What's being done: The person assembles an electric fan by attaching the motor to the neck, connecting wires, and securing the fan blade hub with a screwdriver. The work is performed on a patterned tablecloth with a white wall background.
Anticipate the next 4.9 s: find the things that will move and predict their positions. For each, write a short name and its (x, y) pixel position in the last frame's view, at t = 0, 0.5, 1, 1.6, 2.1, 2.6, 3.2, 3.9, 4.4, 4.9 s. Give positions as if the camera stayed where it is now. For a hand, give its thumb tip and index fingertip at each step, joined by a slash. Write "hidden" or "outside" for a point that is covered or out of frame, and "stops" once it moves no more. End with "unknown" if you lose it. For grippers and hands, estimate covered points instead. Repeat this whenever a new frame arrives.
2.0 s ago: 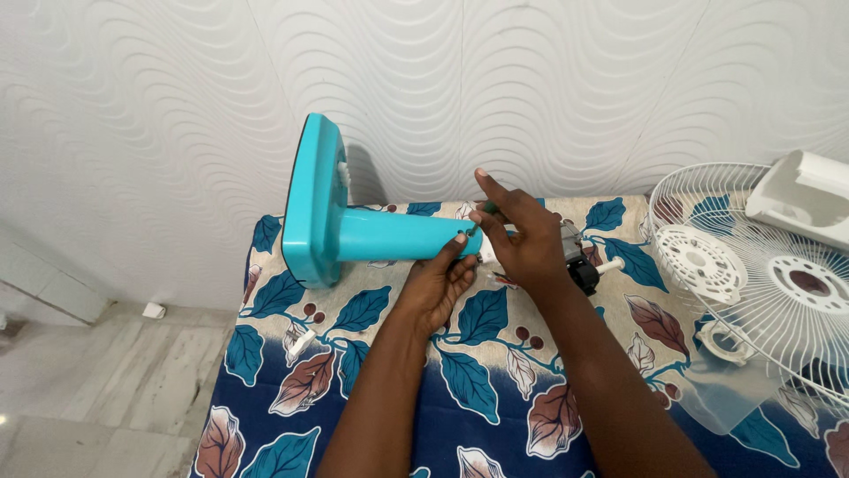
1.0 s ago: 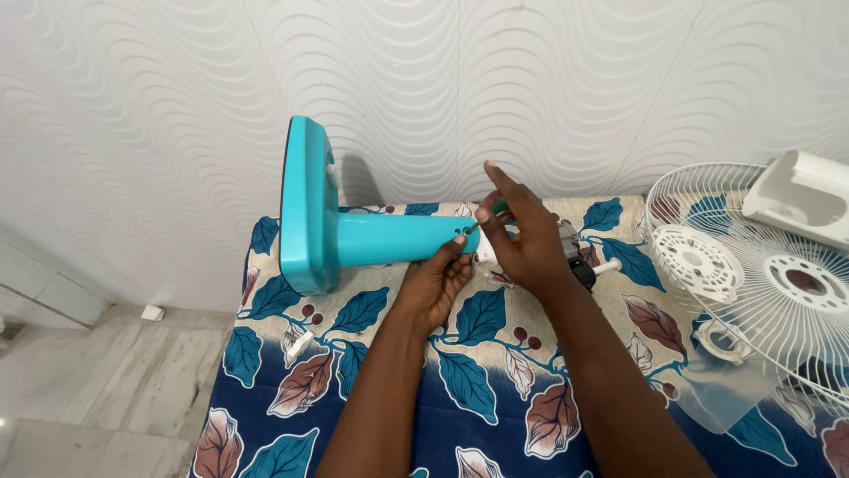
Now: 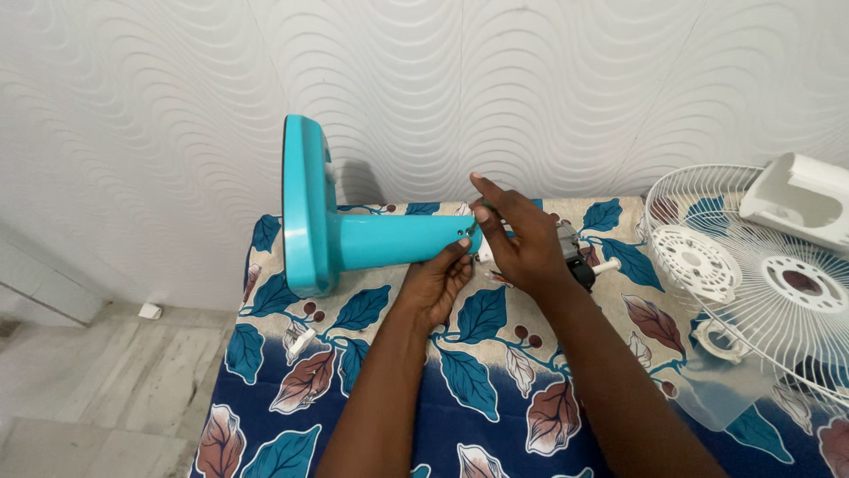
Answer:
green screwdriver: (483, 215) (488, 216) (493, 222) stops
right hand: (477, 216)/(476, 177) (484, 226)/(483, 189) (479, 224)/(492, 209) (482, 234)/(481, 199) (491, 232)/(481, 224) (477, 228)/(485, 216) (481, 236)/(479, 203) (483, 235)/(481, 219) (476, 232)/(486, 223) (473, 229)/(485, 214)

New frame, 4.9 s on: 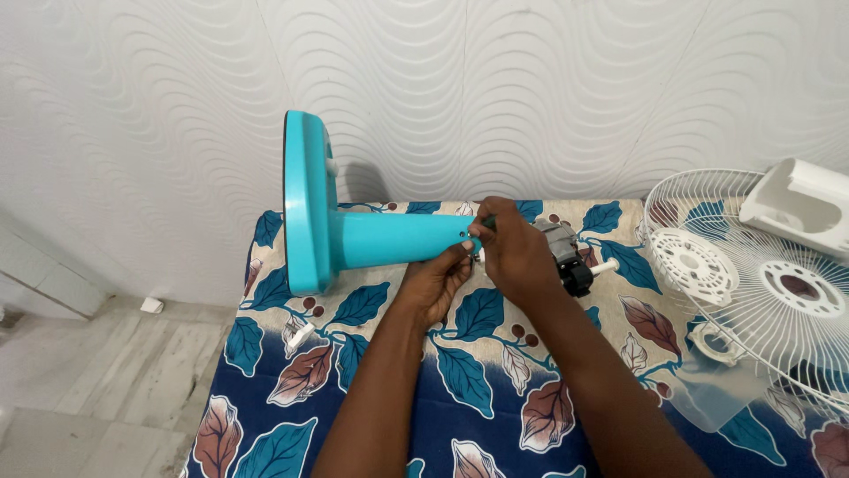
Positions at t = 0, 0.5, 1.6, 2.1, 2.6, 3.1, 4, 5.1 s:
green screwdriver: (488, 223) (499, 222) (510, 233) (461, 300) (470, 346) stops
thin metal bolt: hidden hidden (455, 274) (435, 267) (438, 261) (447, 260) (467, 266) (470, 247)
left hand: (470, 245)/(464, 238) (470, 241)/(460, 238) (468, 283)/(464, 291) (448, 272)/(446, 284) (436, 263)/(434, 257) (440, 251)/(439, 262) (460, 261)/(458, 268) (450, 254)/(453, 260)
right hand: (473, 227)/(485, 212) (493, 225)/(498, 211) (491, 235)/(488, 221) (445, 313)/(452, 302) (444, 283)/(435, 248) (462, 265)/(450, 256) (462, 276)/(463, 265) (472, 252)/(479, 251)

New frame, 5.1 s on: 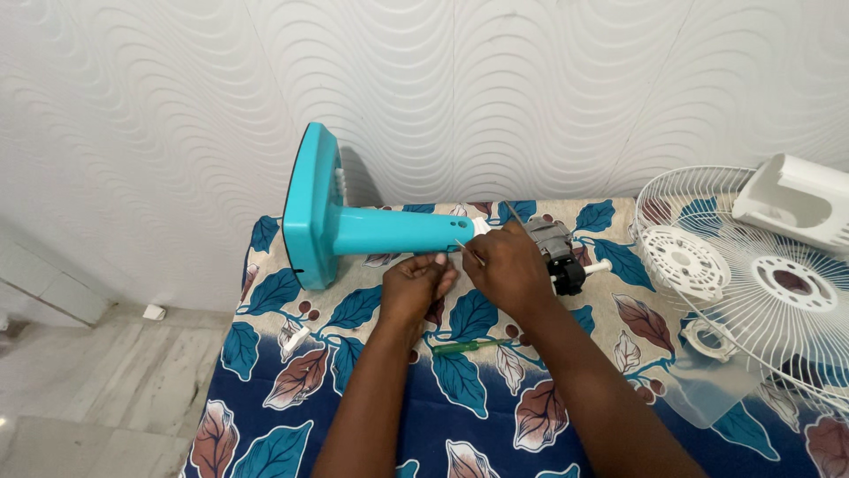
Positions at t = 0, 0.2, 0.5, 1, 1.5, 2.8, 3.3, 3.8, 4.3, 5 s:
thin metal bolt: (464, 248) (463, 250) (461, 266) (460, 265) (462, 258) hidden hidden hidden hidden hidden
left hand: (445, 256)/(448, 262) (450, 257)/(457, 259) (454, 259)/(453, 259) (458, 264)/(451, 256) (450, 260)/(454, 258) (423, 230)/(437, 231) stops
right hand: (467, 254)/(474, 253) (464, 261)/(469, 255) (470, 277)/(468, 269) (469, 275)/(467, 269) (467, 258)/(469, 252) (460, 260)/(460, 254) (455, 257)/(458, 256) (455, 254)/(460, 251) (457, 255)/(456, 251) (454, 256)/(465, 248)

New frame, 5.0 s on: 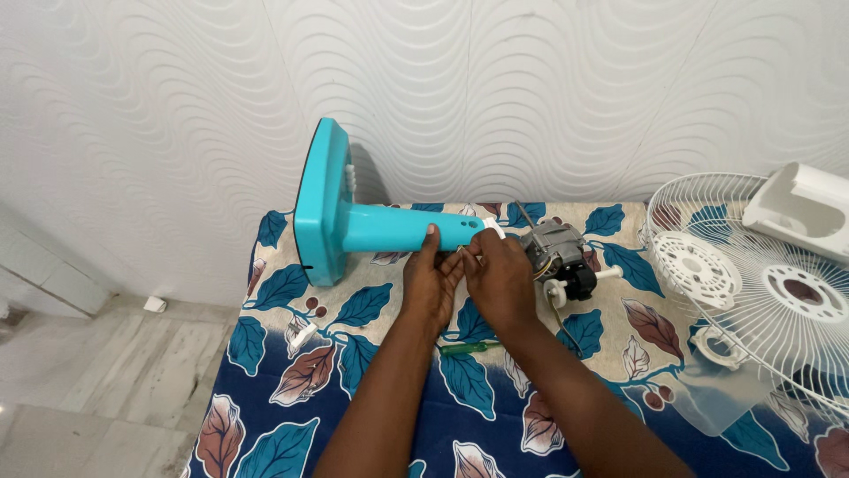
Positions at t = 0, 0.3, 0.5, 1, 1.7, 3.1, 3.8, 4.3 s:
grey fan motor: (557, 256) (557, 256) (557, 256) (557, 256) (583, 273) (551, 261) (544, 260) (536, 255)
left hand: (431, 227)/(448, 232) (431, 229)/(445, 230) (429, 226)/(446, 227) (431, 226)/(447, 229) (428, 226)/(442, 226) (438, 226)/(445, 229) (437, 227)/(444, 232) (397, 276)/(392, 283)
right hand: (463, 253)/(475, 245) (461, 250)/(474, 246) (462, 267)/(466, 254) (463, 252)/(476, 248) (498, 227)/(510, 222) (525, 239)/(547, 234) (523, 236)/(548, 237) (523, 224)/(552, 227)

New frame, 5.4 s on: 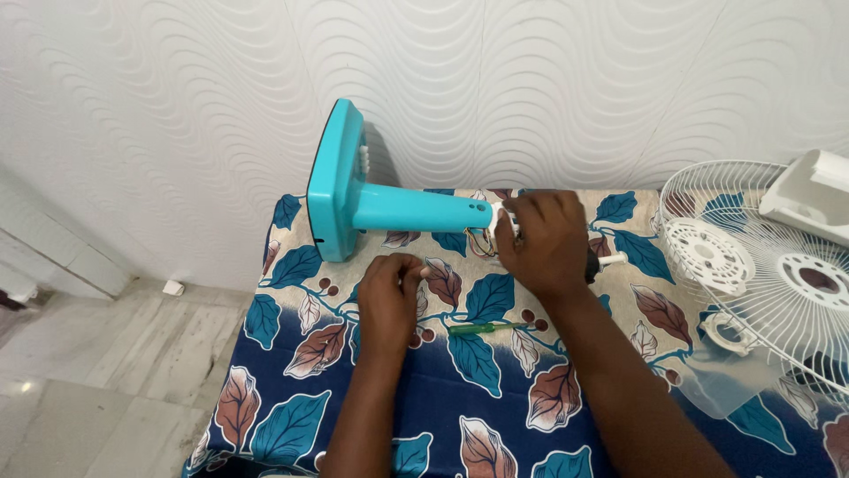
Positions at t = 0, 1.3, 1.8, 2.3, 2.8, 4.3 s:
grey fan motor: (584, 258) (573, 239) stops
small white plastic knob: (424, 272) (496, 211) (492, 210) (494, 225) (472, 216) (478, 223)
left hand: (424, 268)/(415, 267) (453, 213)/(446, 206) (455, 218)/(448, 207) (448, 218)/(446, 213) stops
right hand: (501, 217)/(506, 205) (499, 212)/(507, 198) (493, 214)/(496, 199) (483, 225)/(487, 207) (475, 223)/(475, 206) (474, 230)/(486, 213)

